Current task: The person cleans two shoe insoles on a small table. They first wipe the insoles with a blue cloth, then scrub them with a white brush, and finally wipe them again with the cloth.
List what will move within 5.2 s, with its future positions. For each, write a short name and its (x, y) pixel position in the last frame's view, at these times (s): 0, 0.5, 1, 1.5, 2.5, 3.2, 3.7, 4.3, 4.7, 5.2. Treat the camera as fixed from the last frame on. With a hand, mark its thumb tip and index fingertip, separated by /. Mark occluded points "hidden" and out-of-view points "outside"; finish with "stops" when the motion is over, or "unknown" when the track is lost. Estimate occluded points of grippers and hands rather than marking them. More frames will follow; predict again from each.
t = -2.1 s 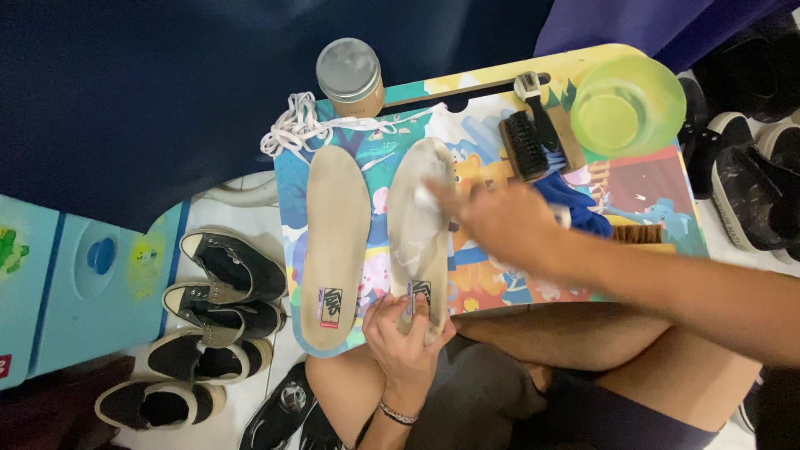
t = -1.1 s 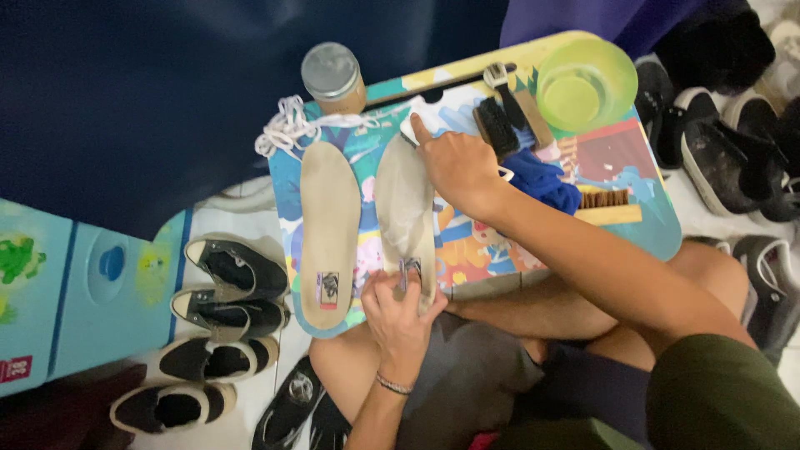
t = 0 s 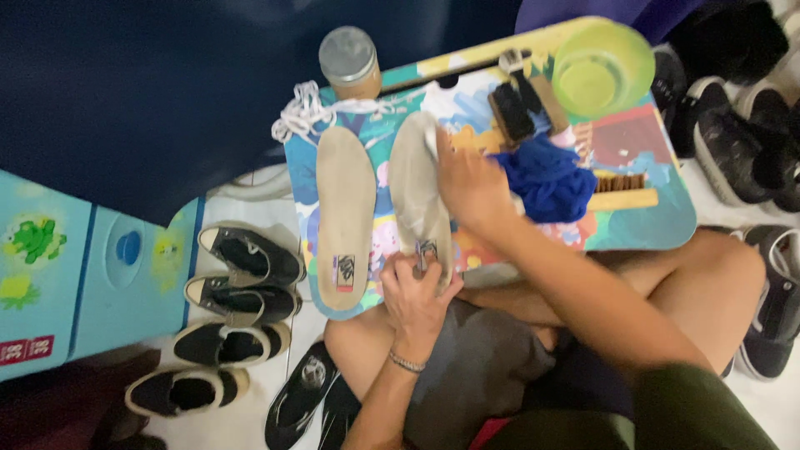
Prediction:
white scrub brush: (450, 160) (453, 131) (457, 125) (455, 176) (627, 82) (636, 69) (640, 95) (629, 93) (606, 95) (473, 226)
beige Vans insole: (420, 204) (421, 206) (419, 199) (420, 203) (424, 203) (424, 206) (423, 203) (433, 222) (437, 224) (434, 217)
left hand: (459, 274)/(431, 258) (457, 268)/(430, 256) (457, 267)/(428, 255) (453, 266)/(429, 256) (452, 266)/(428, 252) (454, 266)/(429, 244) (461, 270)/(433, 234) (503, 302)/(466, 270) (498, 301)/(482, 266) (500, 286)/(489, 258)
right hand: (451, 153)/(438, 130) (436, 135)/(437, 104) (440, 136)/(442, 107) (446, 171)/(450, 142) (598, 78)/(599, 54) (612, 71)/(615, 39) (613, 92)/(616, 49) (612, 99)/(619, 54) (596, 102)/(600, 45) (468, 233)/(447, 203)

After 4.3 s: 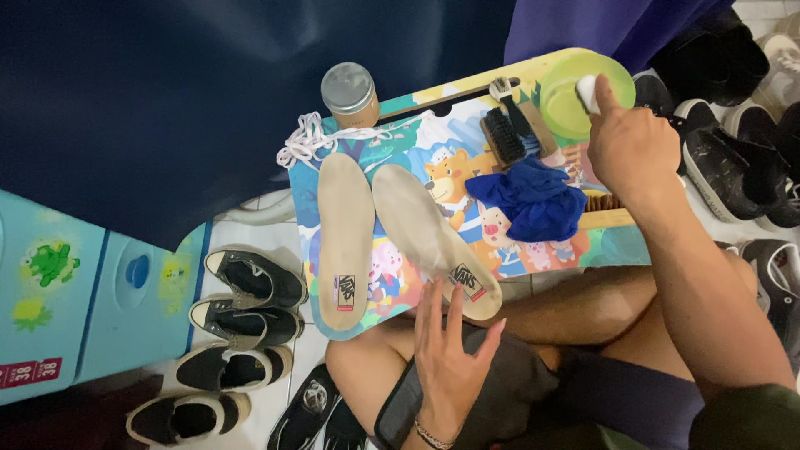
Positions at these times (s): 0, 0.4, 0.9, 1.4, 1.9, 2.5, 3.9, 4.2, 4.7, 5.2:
white scrub brush: (610, 119) (587, 121) (469, 246) (466, 233) (468, 236) (452, 217) (478, 230) (434, 192) (440, 199) (466, 226)
left hand: (499, 319)/(461, 288) (494, 318)/(477, 284) (496, 304)/(484, 276) (496, 304)/(482, 276) (498, 303)/(482, 276) (500, 303)/(485, 275) stops
right hand: (595, 124)/(599, 84) (578, 127)/(579, 77) (463, 252)/(443, 224) (460, 240)/(442, 210) (458, 239)/(441, 211) (444, 220)/(426, 195) (470, 234)/(449, 211) (423, 190)/(408, 169) (430, 198)/(414, 176) (456, 227)/(435, 204)

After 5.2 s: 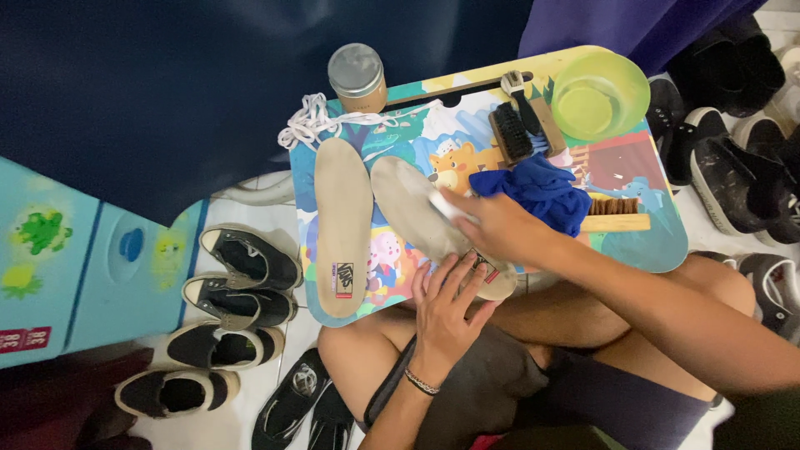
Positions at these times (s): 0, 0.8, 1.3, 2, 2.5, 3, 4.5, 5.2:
white scrub brush: (468, 220) (431, 181) (452, 201) (443, 182) (422, 181) (427, 195) (476, 176) (449, 144)
beige Vans insole: (436, 229) (439, 230) (437, 231) (438, 231) (435, 232) (433, 231) (446, 258) (440, 253)
left hand: (501, 298)/(485, 268) (501, 298)/(486, 267) (503, 299)/(486, 267) (504, 296)/(487, 266) (500, 296)/(484, 266) (502, 297)/(483, 268) (446, 318)/(431, 275) (442, 260)/(403, 236)
right hand: (457, 221)/(437, 196) (418, 176)/(406, 157) (444, 199)/(425, 175) (428, 184)/(411, 161) (406, 179)/(393, 156) (411, 195)/(393, 171) (423, 218)/(442, 190) (394, 199)/(418, 169)

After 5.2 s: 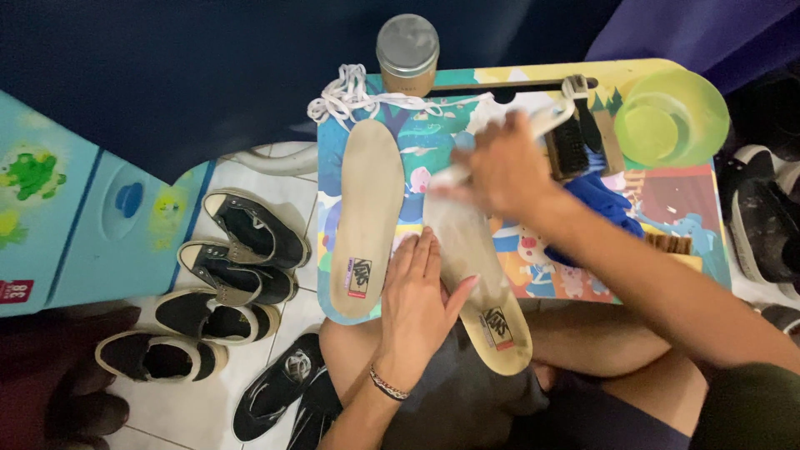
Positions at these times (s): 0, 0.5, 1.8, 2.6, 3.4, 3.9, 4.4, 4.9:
white scrub brush: (500, 149) (495, 150) (487, 169) (477, 170) (513, 175) (520, 184) (548, 175) (533, 176)
beige Vans insole: (475, 269) (477, 270) (478, 274) (478, 273) (477, 271) (474, 274) (455, 264) (452, 250)
left hand: (478, 278)/(435, 243) (481, 279)/(438, 244) (460, 267)/(440, 245) (457, 269)/(441, 246) (439, 267)/(441, 243) (515, 363)/(475, 356) (427, 340)/(405, 303) (451, 337)/(405, 285)
right hand: (429, 199)/(459, 170) (425, 199)/(456, 172) (434, 216)/(456, 183) (422, 214)/(447, 182) (446, 213)/(479, 188) (445, 213)/(488, 181) (471, 196)/(511, 175) (501, 166)/(509, 153)

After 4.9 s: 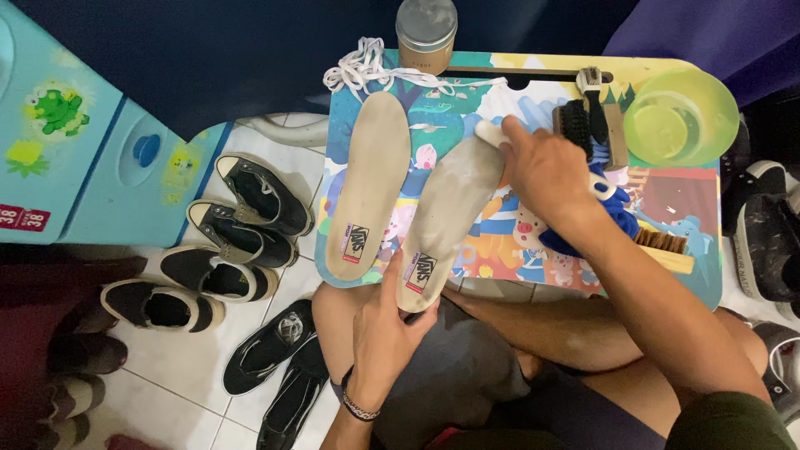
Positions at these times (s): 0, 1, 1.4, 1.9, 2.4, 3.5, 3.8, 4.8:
white scrub brush: (535, 159) (514, 178) (509, 179) (491, 199) (508, 148) (445, 208) (449, 194) (447, 205)
beige Vans insole: (448, 221) (451, 209) (452, 210) (456, 208) (449, 211) stops
left hand: (437, 304)/(398, 251) (439, 281)/(394, 247) (440, 280)/(395, 247) (446, 280)/(394, 243) stops
right hand: (505, 147)/(514, 134) (488, 196)/(483, 183) (475, 189)/(462, 167) (451, 213)/(460, 209) (458, 172)/(479, 158) (425, 240)/(456, 209) (418, 251)/(439, 208) (420, 247)/(429, 212)

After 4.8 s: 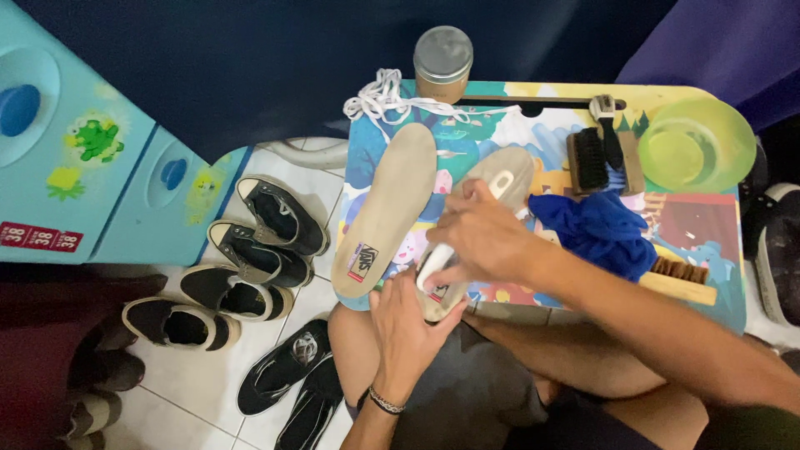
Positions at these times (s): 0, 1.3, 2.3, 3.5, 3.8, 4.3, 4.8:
white scrub brush: (464, 230) (531, 204) (513, 157) (469, 190) (478, 187) (527, 145) (550, 154)
right hand: (438, 272)/(447, 236) (478, 253)/(504, 218) (463, 191)/(488, 177) (443, 227)/(452, 187) (442, 228)/(471, 194) (468, 198)/(497, 163) (486, 201)/(536, 182)

